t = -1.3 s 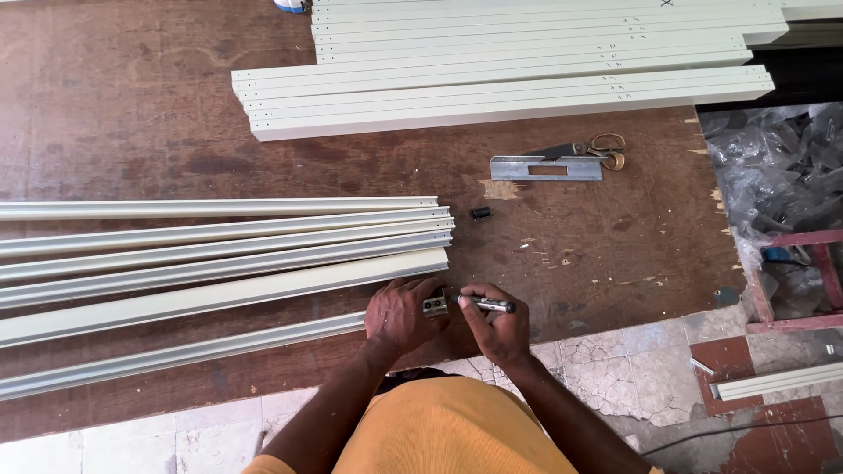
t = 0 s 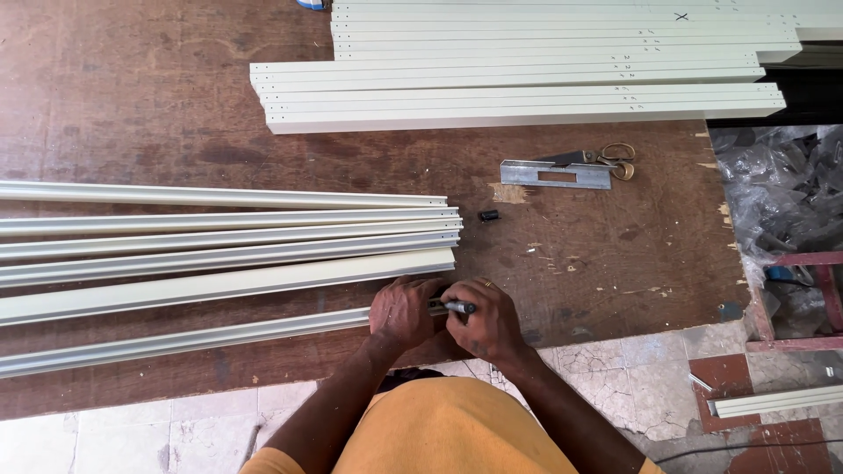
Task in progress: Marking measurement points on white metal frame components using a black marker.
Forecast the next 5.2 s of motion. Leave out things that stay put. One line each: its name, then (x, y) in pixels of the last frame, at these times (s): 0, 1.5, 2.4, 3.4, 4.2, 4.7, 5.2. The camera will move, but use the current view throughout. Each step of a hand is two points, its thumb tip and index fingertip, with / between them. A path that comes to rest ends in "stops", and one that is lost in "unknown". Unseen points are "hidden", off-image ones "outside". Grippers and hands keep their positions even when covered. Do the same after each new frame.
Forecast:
black marker: (457, 307) (465, 302) (469, 260) (475, 289) (380, 313) (396, 292) (402, 290)
small metal marking jig with holes: (436, 307) (445, 307) (536, 314) stops
white metal channel rail: (198, 340) (191, 333) (200, 361) (213, 330) (3, 321) (234, 371) (253, 360)
white metal channel rail: (224, 283) (224, 283) (202, 320) (216, 314) outside (225, 358) (246, 345)
white metal channel rail: (224, 257) (224, 257) (203, 282) (215, 294) outside (227, 336) (248, 325)
bunch of three white metal rails: (224, 221) (224, 221) (224, 221) (224, 221) (224, 221) (224, 221) (183, 259)
left hand: (438, 313)/(441, 283) (439, 319)/(442, 277) (408, 327)/(393, 277) (238, 345)/(233, 261) (188, 466)/(144, 408) unknown
right hand: (454, 309)/(450, 297) (454, 312)/(458, 298) (453, 276)/(459, 247) (446, 319)/(464, 269) (344, 371)/(357, 305) (394, 358)/(379, 307) (402, 366)/(387, 304)

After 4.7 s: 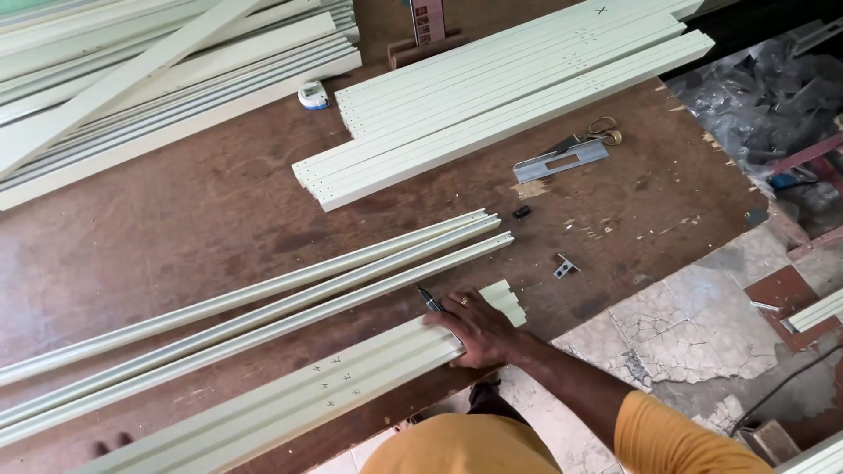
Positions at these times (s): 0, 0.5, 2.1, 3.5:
black marker: (432, 302) (435, 300) (426, 241) (524, 260)
small metal marking jig with holes: (565, 267) (565, 267) (565, 267) (528, 274)
white metal channel rail: (310, 415) (322, 403) (357, 395) (281, 380)
white metal channel rail: (303, 399) (315, 387) (346, 381) (346, 381)
white metal channel rail: (296, 383) (309, 371) (338, 368) (338, 368)
bunch of three white metal rails: (257, 320) (263, 306) (256, 333) (265, 305)
right hand: (447, 363)/(422, 318) (457, 370)/(427, 315) (430, 290)/(417, 254) (530, 290)/(522, 278)

